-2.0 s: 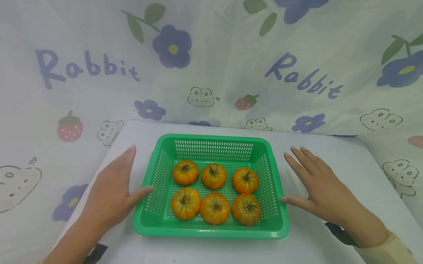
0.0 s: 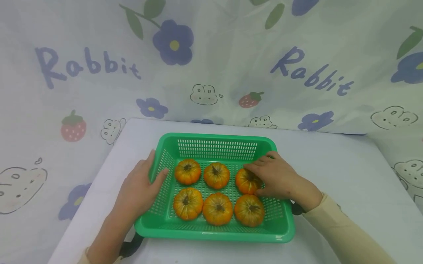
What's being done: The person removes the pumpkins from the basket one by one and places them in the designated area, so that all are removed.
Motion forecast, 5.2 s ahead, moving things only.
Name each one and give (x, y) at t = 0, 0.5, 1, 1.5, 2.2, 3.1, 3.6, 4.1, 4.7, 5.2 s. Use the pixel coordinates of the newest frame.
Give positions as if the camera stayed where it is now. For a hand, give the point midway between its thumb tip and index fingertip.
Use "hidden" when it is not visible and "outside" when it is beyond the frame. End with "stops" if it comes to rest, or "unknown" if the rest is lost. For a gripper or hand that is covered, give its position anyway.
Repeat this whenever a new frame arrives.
small orange pumpkin: (249, 181) (247, 181) (245, 181) (239, 181) (238, 182) (240, 182) (241, 182) (241, 181) (240, 179) (238, 176)
right hand: (246, 183) (246, 182) (246, 182) (245, 184) (239, 184) (239, 185) (241, 185) (242, 185) (240, 181) (237, 178)

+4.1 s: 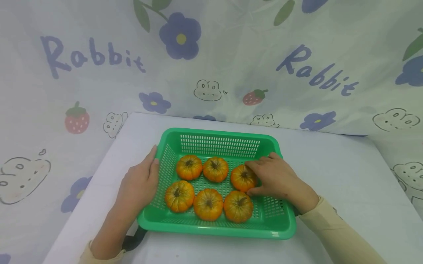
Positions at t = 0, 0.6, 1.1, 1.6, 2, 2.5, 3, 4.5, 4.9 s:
small orange pumpkin: (244, 178) (243, 176) (241, 173) (242, 169) (246, 166) (254, 168) (260, 170) (287, 170) (300, 165)
right hand: (244, 182) (242, 178) (240, 175) (241, 171) (246, 168) (254, 170) (261, 173) (290, 176) (304, 170)

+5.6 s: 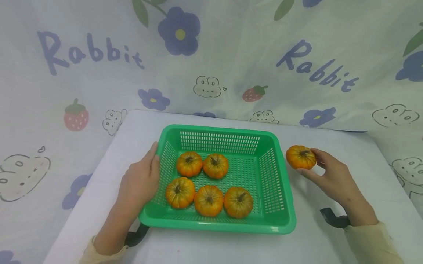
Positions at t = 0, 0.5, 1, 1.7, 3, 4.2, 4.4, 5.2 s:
small orange pumpkin: (301, 158) (293, 156) stops
right hand: (303, 161) (293, 159) (292, 158) (296, 163) (306, 161) (254, 178) (248, 185) (237, 200)

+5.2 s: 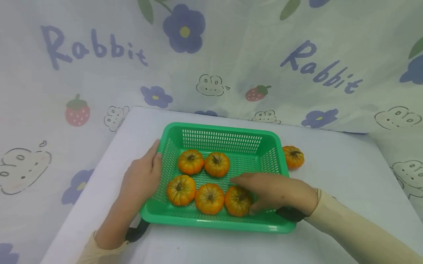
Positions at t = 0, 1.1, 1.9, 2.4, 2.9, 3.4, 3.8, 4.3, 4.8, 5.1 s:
small orange pumpkin with greenish top: (239, 201) (238, 191) stops
right hand: (238, 199) (237, 192) stops

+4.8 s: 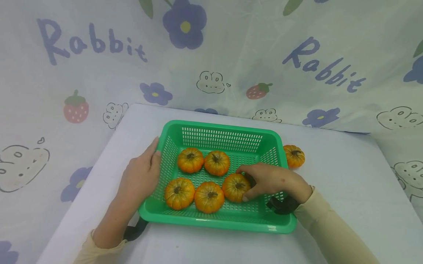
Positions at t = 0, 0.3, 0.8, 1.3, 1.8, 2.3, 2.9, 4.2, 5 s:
small orange pumpkin with greenish top: (236, 188) (237, 188) (236, 187) (236, 185) (238, 184) (256, 184) (301, 170) (323, 157) (318, 159)
right hand: (235, 190) (235, 189) (236, 189) (235, 186) (238, 185) (256, 183) (306, 172) (330, 158) (325, 159)

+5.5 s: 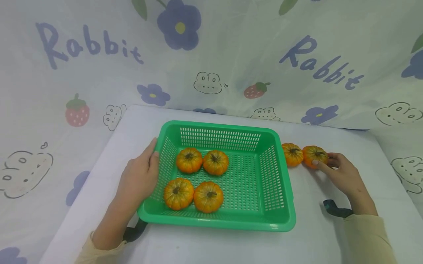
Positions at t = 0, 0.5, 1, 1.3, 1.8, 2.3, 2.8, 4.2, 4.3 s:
right hand: (323, 158) (322, 158) (320, 160) (320, 161) (319, 162) (319, 162) (319, 162) (313, 144) (298, 144)

